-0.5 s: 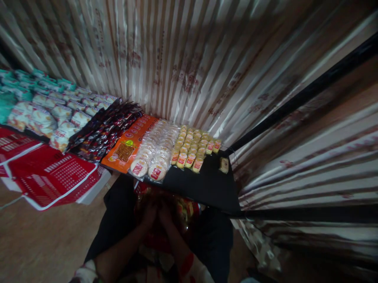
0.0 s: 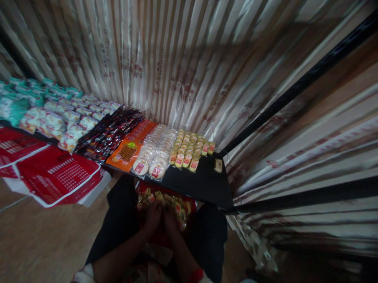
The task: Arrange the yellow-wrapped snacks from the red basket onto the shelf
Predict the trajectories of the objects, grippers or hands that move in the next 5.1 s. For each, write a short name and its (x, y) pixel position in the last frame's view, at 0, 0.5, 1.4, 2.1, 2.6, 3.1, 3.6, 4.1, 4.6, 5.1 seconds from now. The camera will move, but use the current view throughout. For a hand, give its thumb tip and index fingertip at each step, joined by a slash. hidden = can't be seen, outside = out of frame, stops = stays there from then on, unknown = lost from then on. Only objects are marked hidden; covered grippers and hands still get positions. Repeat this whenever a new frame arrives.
yellow-wrapped snack with red label: hidden (167, 204) (177, 195) (178, 172) (176, 162) stops
left hand: (159, 206)/(162, 204) (162, 206)/(165, 201) (173, 201)/(174, 196) (175, 180)/(175, 172) (177, 175)/(176, 169) stops

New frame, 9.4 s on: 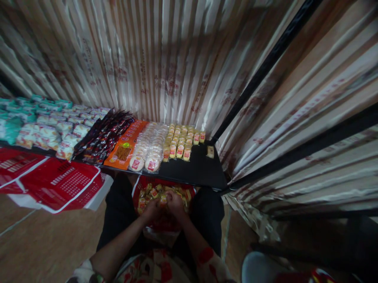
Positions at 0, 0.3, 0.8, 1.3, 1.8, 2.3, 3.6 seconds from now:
yellow-wrapped snack with red label: (164, 200) (166, 197) (171, 187) (173, 177) (170, 167) (168, 162) (166, 159)
right hand: (169, 196)/(164, 195) (171, 190)/(168, 189) (174, 187)/(173, 182) (174, 182)/(174, 176) (172, 169)/(172, 165) (170, 163)/(170, 159) (168, 164)/(168, 160)

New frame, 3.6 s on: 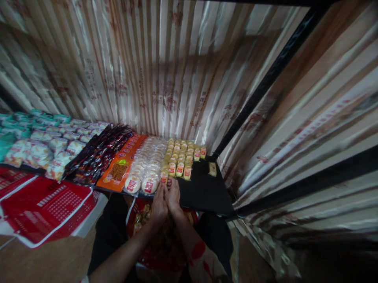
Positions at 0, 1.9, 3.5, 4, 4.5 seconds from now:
left hand: (165, 200)/(165, 186) (161, 245)/(165, 231) unknown
right hand: (166, 185)/(166, 179) (163, 234)/(158, 233) (166, 219)/(163, 220) (169, 214)/(168, 215) (174, 214)/(176, 215)

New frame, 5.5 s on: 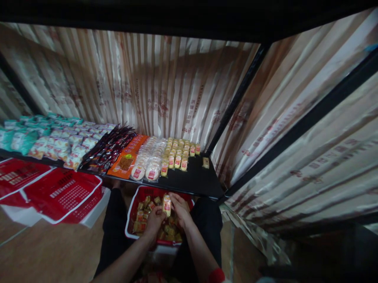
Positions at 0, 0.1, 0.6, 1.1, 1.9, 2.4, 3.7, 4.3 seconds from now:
yellow-wrapped snack with red label: (167, 206) (168, 205) (182, 198) (180, 183) (180, 167) stops
left hand: (167, 214)/(165, 209) (167, 212)/(166, 208) (183, 205)/(180, 201) (180, 190)/(178, 186) (178, 175)/(179, 171) stops
right hand: (170, 194)/(169, 195) (170, 194)/(169, 194) (183, 194)/(182, 190) (180, 187)/(180, 182) (181, 170)/(181, 166) (180, 169)/(181, 167) (182, 172)/(179, 170) (181, 174)/(179, 171)

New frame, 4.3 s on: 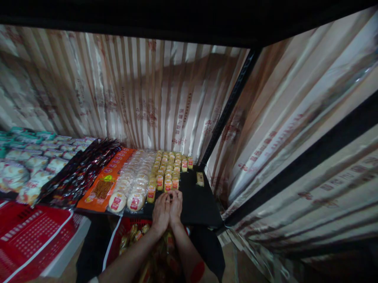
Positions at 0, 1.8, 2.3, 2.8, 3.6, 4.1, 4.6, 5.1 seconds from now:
yellow-wrapped snack with red label: hidden (144, 264) (146, 259) (153, 239) (162, 212) (162, 195) (160, 190) (160, 189)
left hand: (167, 201)/(169, 195) (142, 274)/(144, 273) (138, 268)/(144, 263) (147, 244)/(149, 237) (156, 216)/(157, 208) (158, 213)/(160, 203) (158, 207)/(160, 199) (159, 204)/(160, 196)

